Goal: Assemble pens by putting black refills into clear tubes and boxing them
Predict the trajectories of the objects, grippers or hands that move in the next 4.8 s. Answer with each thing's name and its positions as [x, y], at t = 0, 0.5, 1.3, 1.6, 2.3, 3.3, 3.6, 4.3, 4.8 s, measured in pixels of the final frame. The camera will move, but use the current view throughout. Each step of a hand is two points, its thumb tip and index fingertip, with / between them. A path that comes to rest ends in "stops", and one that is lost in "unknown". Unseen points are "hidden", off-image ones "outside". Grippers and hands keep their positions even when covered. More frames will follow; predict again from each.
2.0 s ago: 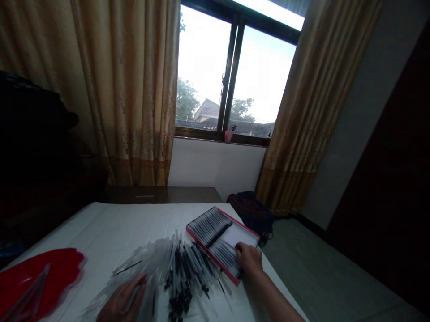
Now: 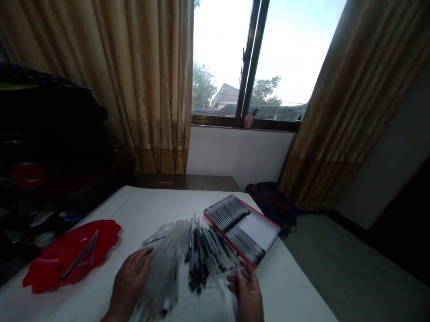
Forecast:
clear pen tube: [225, 274] [224, 271] [231, 283] [206, 272] [195, 271] [192, 284] [193, 286] [198, 295] [199, 296]
black ink refill: hidden hidden [200, 239] [185, 247] [190, 260] hidden hidden hidden hidden
small black end plug: hidden hidden hidden hidden hidden hidden [208, 274] [211, 282] [210, 285]
left hand: [151, 255]/[153, 250] [204, 268]/[209, 268] [197, 242]/[199, 239] [178, 229]/[174, 230] [186, 242]/[183, 244] [190, 295]/[192, 287] [190, 299]/[193, 286] [192, 305]/[200, 292] [193, 306]/[202, 294]
right hand: [239, 268]/[241, 264] [244, 269]/[245, 267] [236, 272]/[226, 265] [208, 279]/[202, 271] [199, 279]/[192, 274] [211, 290]/[204, 284] [212, 283]/[207, 285] [214, 284]/[209, 282] [214, 289]/[206, 288]

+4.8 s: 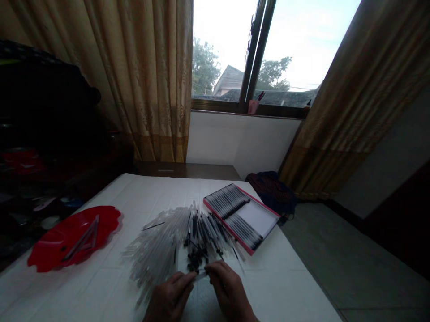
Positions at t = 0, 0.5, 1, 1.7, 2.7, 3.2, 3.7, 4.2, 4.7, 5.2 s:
clear pen tube: [196, 278] [201, 281] [202, 282] [203, 283] [202, 280] [210, 256] [213, 263] [211, 265] [205, 269] [201, 286]
small black end plug: [207, 269] [211, 280] [211, 280] [211, 281] hidden hidden hidden hidden hidden hidden
clear pen tip: hidden hidden hidden hidden hidden hidden [131, 240] [175, 250] [185, 255] [188, 285]
left hand: [191, 287]/[199, 276] [193, 290]/[202, 279] [193, 291]/[202, 280] [193, 292]/[202, 282] [194, 289]/[200, 282] [136, 252]/[144, 246] [129, 247]/[133, 247] [175, 252]/[176, 250] [190, 257]/[188, 252] [190, 287]/[189, 288]
right hand: [211, 273]/[203, 271] [213, 272]/[209, 285] [211, 273]/[213, 289] [212, 275]/[214, 290] [209, 275]/[206, 278] [223, 264]/[218, 263] [221, 270]/[217, 264] [222, 274]/[215, 269] [218, 277]/[211, 275] [214, 288]/[207, 286]

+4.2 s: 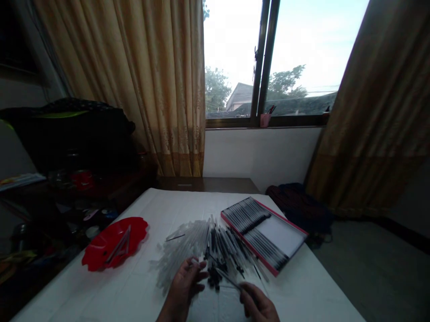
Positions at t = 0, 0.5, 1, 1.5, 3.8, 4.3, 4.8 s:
clear pen tube: [231, 281] [226, 284] [222, 302] [221, 308] [271, 238] hidden hidden
clear pen tip: [196, 261] [206, 267] [209, 300] hidden hidden hidden hidden
left hand: [196, 262]/[197, 262] [210, 268]/[208, 264] [211, 301]/[210, 303] [209, 310]/[212, 317] unknown
right hand: [243, 290]/[236, 286] [239, 293]/[232, 292] [235, 307]/[229, 304] [234, 311]/[227, 311] [277, 241]/[274, 240] [229, 259]/[227, 261] [203, 284]/[205, 284]

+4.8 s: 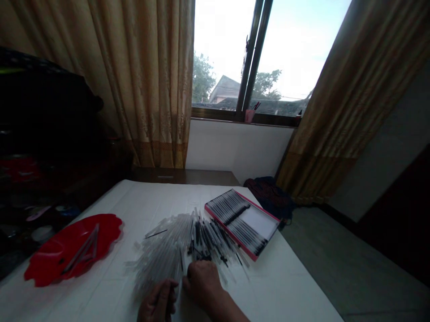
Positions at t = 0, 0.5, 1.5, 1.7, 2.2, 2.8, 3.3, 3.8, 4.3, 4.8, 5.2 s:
clear pen tube: [184, 273] [193, 284] [188, 281] [188, 280] [188, 279] [192, 290] [188, 282] [190, 281] [193, 286] [197, 288] [200, 290]
black ink refill: hidden hidden [212, 254] [213, 258] [220, 276] [210, 285] hidden hidden hidden hidden hidden
small black end plug: hidden hidden hidden hidden hidden hidden hidden [205, 277] [214, 275] [212, 282] [212, 285]
left hand: [170, 284]/[176, 288] [183, 292]/[189, 276] [184, 295]/[186, 282] [183, 293]/[185, 279] [184, 293]/[188, 277] [190, 296]/[197, 286] [184, 293]/[188, 280] [187, 293]/[191, 280] [189, 295]/[194, 281] [193, 296]/[197, 283] [190, 296]/[197, 287]
right hand: [187, 278]/[189, 277] [205, 305]/[198, 307] [216, 264]/[212, 264] [222, 268]/[217, 270] [242, 277]/[237, 281] [226, 284]/[218, 279] [209, 281]/[202, 280] [208, 284]/[203, 277] [215, 279]/[213, 272] [214, 288]/[211, 276] [214, 291]/[211, 277]

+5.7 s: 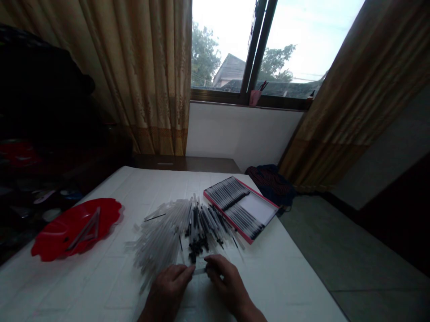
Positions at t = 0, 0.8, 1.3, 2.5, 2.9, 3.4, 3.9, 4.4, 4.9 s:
clear pen tube: [196, 271] [198, 271] [198, 269] [198, 271] [201, 262] [193, 261] [213, 251] [209, 251] [208, 255]
clear pen tip: hidden hidden hidden hidden hidden hidden hidden [123, 241] [139, 236]
left hand: [187, 276]/[194, 268] [188, 275]/[196, 268] [187, 273]/[196, 267] [188, 274]/[195, 268] [186, 273]/[188, 262] [177, 263]/[181, 257] [123, 249]/[129, 242] [128, 247]/[124, 246] [145, 237]/[144, 236]
right hand: [209, 270]/[203, 262] [208, 265]/[208, 280] [208, 264]/[206, 272] [208, 268]/[208, 277] [220, 255]/[217, 265] [209, 265]/[203, 260] [220, 259]/[215, 250] [218, 263]/[213, 254] [216, 266]/[209, 258]

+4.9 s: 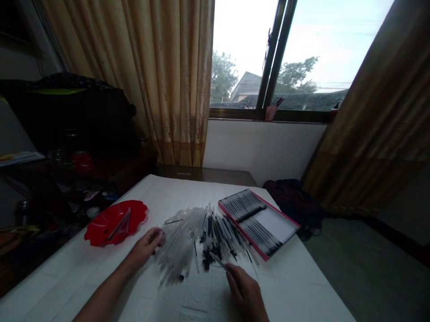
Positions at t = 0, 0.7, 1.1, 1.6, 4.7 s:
clear pen tube: [221, 263] [217, 269] [214, 278] [213, 283] [264, 224]
clear pen tip: [162, 234] [202, 256] [205, 274] hidden hidden
left hand: [167, 236]/[165, 236] [204, 254]/[203, 254] [207, 275]/[205, 274] [204, 283]/[207, 285] [202, 273]/[204, 277]
right hand: [229, 275]/[223, 267] [229, 278]/[220, 275] [224, 284]/[220, 286] [224, 289]/[224, 295] [267, 225]/[262, 221]

